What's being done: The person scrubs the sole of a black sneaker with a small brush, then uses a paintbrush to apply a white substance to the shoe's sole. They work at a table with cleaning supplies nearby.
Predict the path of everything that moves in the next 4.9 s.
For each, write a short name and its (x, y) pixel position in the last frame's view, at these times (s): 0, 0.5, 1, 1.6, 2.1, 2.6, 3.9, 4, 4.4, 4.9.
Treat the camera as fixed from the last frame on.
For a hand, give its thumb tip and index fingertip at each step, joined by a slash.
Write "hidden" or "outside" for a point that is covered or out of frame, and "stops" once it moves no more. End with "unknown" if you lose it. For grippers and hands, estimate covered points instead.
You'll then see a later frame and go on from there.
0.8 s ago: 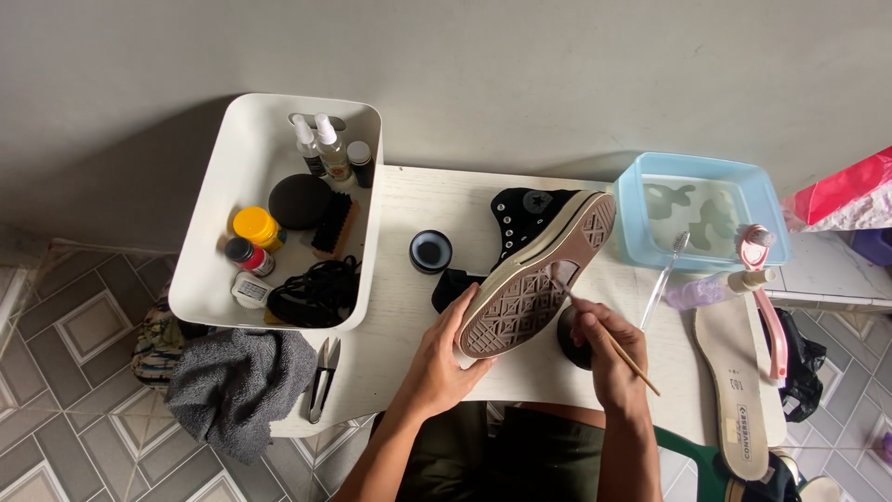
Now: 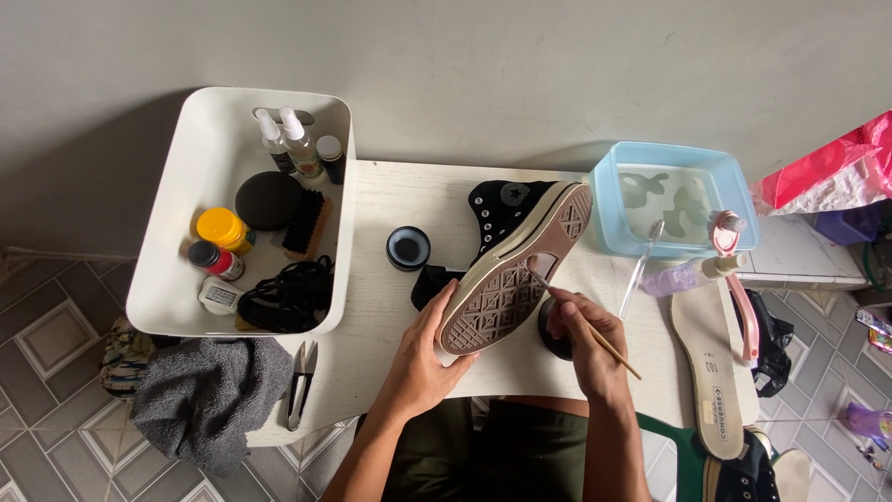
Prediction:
thin wooden paintbrush: (585, 323) (590, 323) (600, 325) (585, 324) (588, 325) (574, 347) (535, 375) (532, 380) (548, 375) (551, 370)
right hand: (565, 303)/(550, 291) (567, 301)/(554, 288) (575, 305)/(559, 296) (561, 296)/(546, 282) (568, 301)/(555, 288) (547, 329)/(528, 319) (495, 359)/(484, 361) (495, 360)/(476, 345) (511, 357)/(502, 361) (521, 352)/(502, 340)

